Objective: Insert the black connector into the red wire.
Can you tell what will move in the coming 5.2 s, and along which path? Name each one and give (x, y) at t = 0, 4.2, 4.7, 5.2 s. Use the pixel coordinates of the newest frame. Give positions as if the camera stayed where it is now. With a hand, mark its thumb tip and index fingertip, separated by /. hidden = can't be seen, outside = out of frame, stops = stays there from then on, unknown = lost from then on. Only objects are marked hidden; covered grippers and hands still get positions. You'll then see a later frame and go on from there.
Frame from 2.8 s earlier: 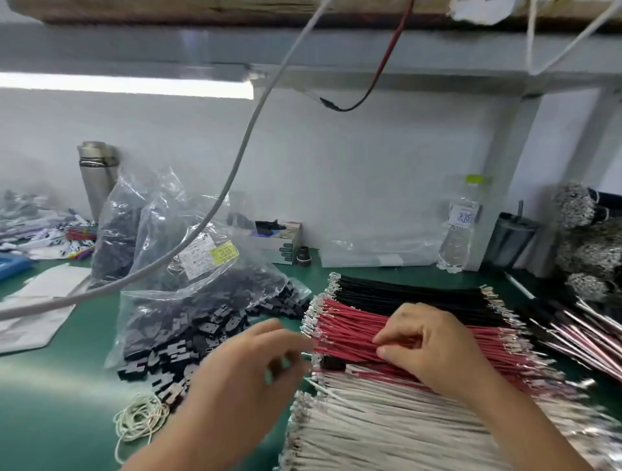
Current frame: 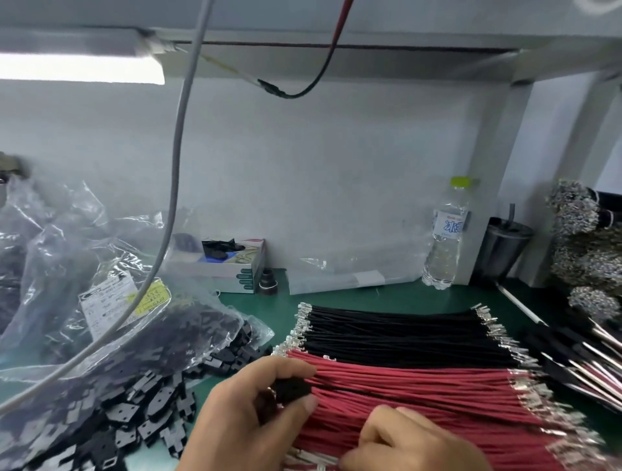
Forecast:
black connector housing: (290, 390) (305, 452) stops
black wire: (418, 405) (436, 420) stops

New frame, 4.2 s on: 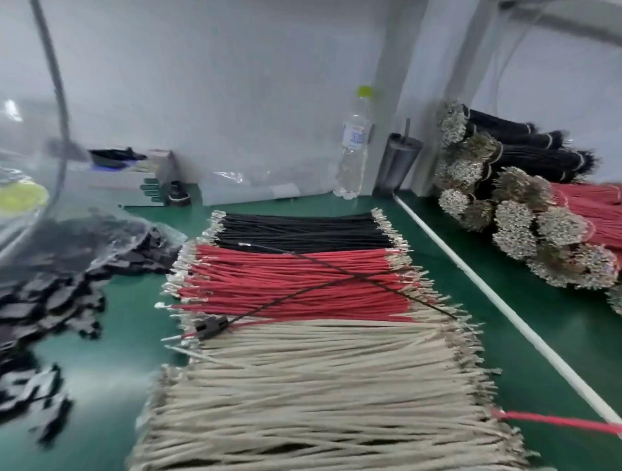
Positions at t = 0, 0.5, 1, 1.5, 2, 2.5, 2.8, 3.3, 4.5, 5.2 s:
black connector housing: (211, 327) (211, 327) (211, 327) (209, 308) (208, 290) (205, 275) (202, 274) (205, 279) (216, 290) (206, 284)
black wire: (326, 284) (326, 284) (326, 284) (314, 284) (283, 273) (242, 269) hidden hidden hidden (322, 281)
black wire: (352, 275) (352, 275) (352, 275) (288, 206) hidden hidden hidden hidden hidden hidden
red wire: hidden hidden hidden hidden (376, 208) (240, 249) (229, 257) (228, 264) (227, 280) (317, 270)

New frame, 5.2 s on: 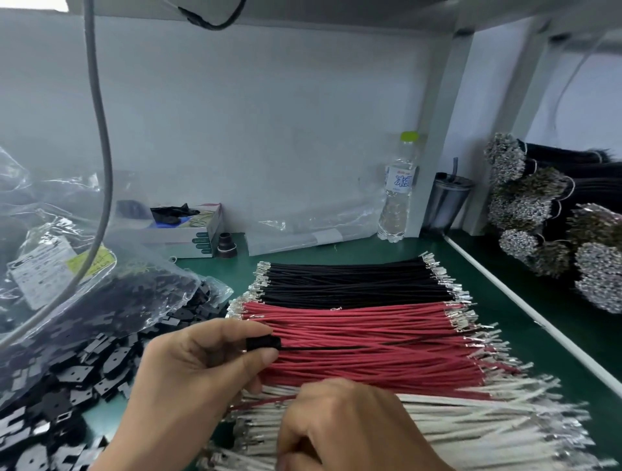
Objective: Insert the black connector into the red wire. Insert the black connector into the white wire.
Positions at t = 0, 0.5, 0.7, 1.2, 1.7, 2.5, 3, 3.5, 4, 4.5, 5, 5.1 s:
black connector housing: (262, 343) (259, 338) (258, 337) (262, 345) (270, 363) (232, 318) (487, 297) (482, 297) (473, 298) stops
black connector housing: hidden hidden hidden hidden hidden hidden hidden hidden hidden (231, 305) (261, 337) (260, 338)
black wire: (389, 347) (318, 343) hidden hidden hidden (330, 320) hidden hidden hidden hidden hidden hidden
red wire: (389, 343) hidden hidden hidden hidden (340, 316) (565, 329) hidden hidden hidden hidden hidden
white wire: hidden (363, 344) (357, 344) (302, 349) (429, 369) (352, 311) (578, 331) (548, 325) (492, 313) stops
black wire: hidden hidden hidden hidden hidden hidden hidden hidden hidden (365, 248) (304, 329) (302, 330)
left hand: (277, 367)/(272, 330) (273, 366)/(268, 331) (281, 362)/(268, 329) (290, 377)/(277, 340) (288, 395)/(284, 358) (261, 358)/(242, 303) (168, 342)/(159, 323) (169, 346)/(162, 324) (188, 329)/(182, 327) (240, 326)/(245, 294) (281, 349)/(275, 333) (280, 353)/(273, 329)
right hand: (260, 435)/(252, 420) (333, 338)/(322, 325) (321, 331)/(329, 350) (322, 341)/(322, 345) (310, 348)/(307, 357) (358, 327)/(348, 306) (582, 362)/(564, 341) (400, 278)/(392, 274) (296, 291)/(293, 289) (326, 247)/(323, 248) (322, 322)/(306, 325) (316, 324)/(305, 326)

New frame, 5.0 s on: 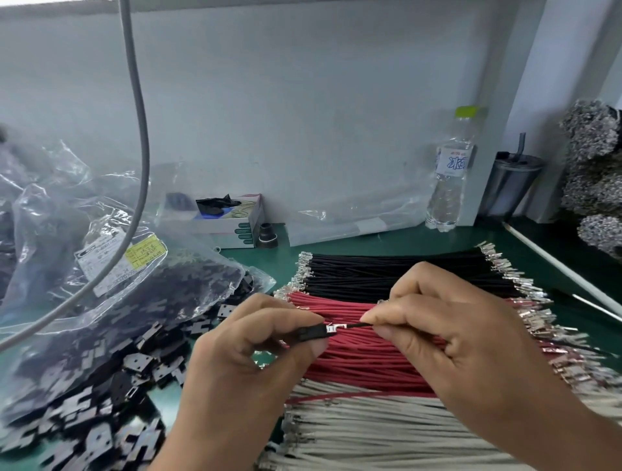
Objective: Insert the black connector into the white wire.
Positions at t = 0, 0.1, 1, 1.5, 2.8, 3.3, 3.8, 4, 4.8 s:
black connector housing: (311, 332) (311, 333) (317, 349) (308, 315) (300, 298) (313, 317) (315, 331) (322, 340) (314, 336)
black wire: (358, 325) (356, 327) (490, 356) (454, 325) hidden (373, 298) (363, 319) (379, 323) (449, 344)
red wire: hidden hidden hidden hidden (363, 318) (368, 322) (352, 332) (361, 339) (449, 352)
left hand: (332, 345)/(326, 329) (332, 350)/(324, 325) (331, 367)/(335, 342) (316, 326)/(313, 299) (301, 316)/(293, 292) (302, 320)/(315, 312) (311, 326)/(326, 327) (338, 366)/(339, 335) (331, 352)/(330, 333)
right hand: (380, 319)/(360, 321) (372, 321)/(359, 322) (350, 337)/(349, 342) (310, 406)/(315, 401) (374, 326)/(364, 331) (376, 326)/(361, 323) (371, 331)/(366, 330) (375, 336)/(367, 343) (322, 434)/(310, 394)

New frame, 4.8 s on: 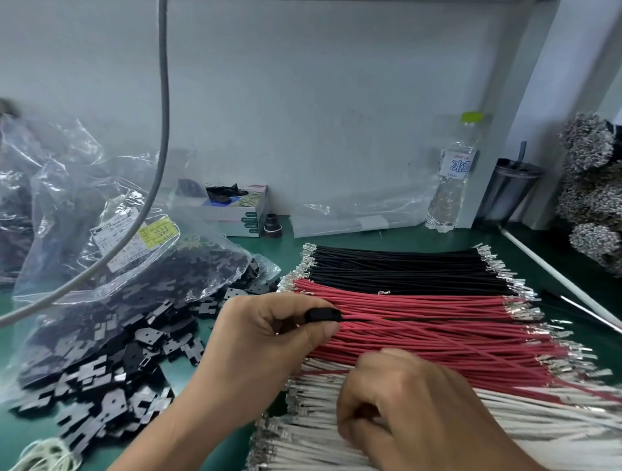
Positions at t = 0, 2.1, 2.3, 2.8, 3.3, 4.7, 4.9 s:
black connector housing: (323, 315) hidden hidden (307, 299) (311, 316) (556, 289) (554, 293)
black wire: (447, 325) hidden hidden (358, 306) (351, 324) hidden hidden
red wire: (447, 333) hidden hidden hidden hidden outside hidden
white wire: hidden hidden hidden (430, 324) (364, 321) outside (576, 307)

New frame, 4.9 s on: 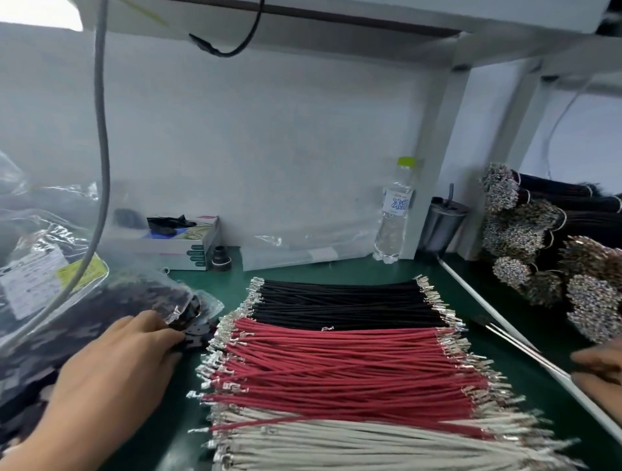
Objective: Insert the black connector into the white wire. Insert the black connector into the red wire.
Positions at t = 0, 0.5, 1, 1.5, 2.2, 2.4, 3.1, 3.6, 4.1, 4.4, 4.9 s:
black connector housing: hidden hidden (169, 335) (199, 320) (238, 349) (242, 359) (245, 368) (212, 322) (211, 316) (226, 335) (234, 350)
black wire: hidden hidden (340, 331) (369, 223) (282, 340) (278, 350) (271, 361) (347, 312) (234, 306) (417, 348) (286, 340)
red wire: hidden hidden hidden hidden hidden hidden hidden (251, 371) (275, 310) (275, 337) (285, 351)
left hand: (170, 378)/(181, 358) (189, 352)/(183, 349) (189, 348)/(171, 345) (205, 335)/(208, 296) (261, 370)/(253, 339) (254, 379)/(257, 352) (267, 382)/(264, 357) (227, 335)/(223, 309) (202, 324)/(211, 306) (215, 336)/(237, 328) (227, 345)/(247, 347)
right hand: (549, 357)/(550, 325) (293, 296)/(291, 284) (343, 331)/(339, 328) (374, 227)/(368, 223) (293, 335)/(286, 336) (287, 344)/(279, 347) (275, 354)/(278, 360) (244, 374)/(244, 366) (291, 317)/(277, 318) (283, 344)/(287, 352) (293, 354)/(297, 362)

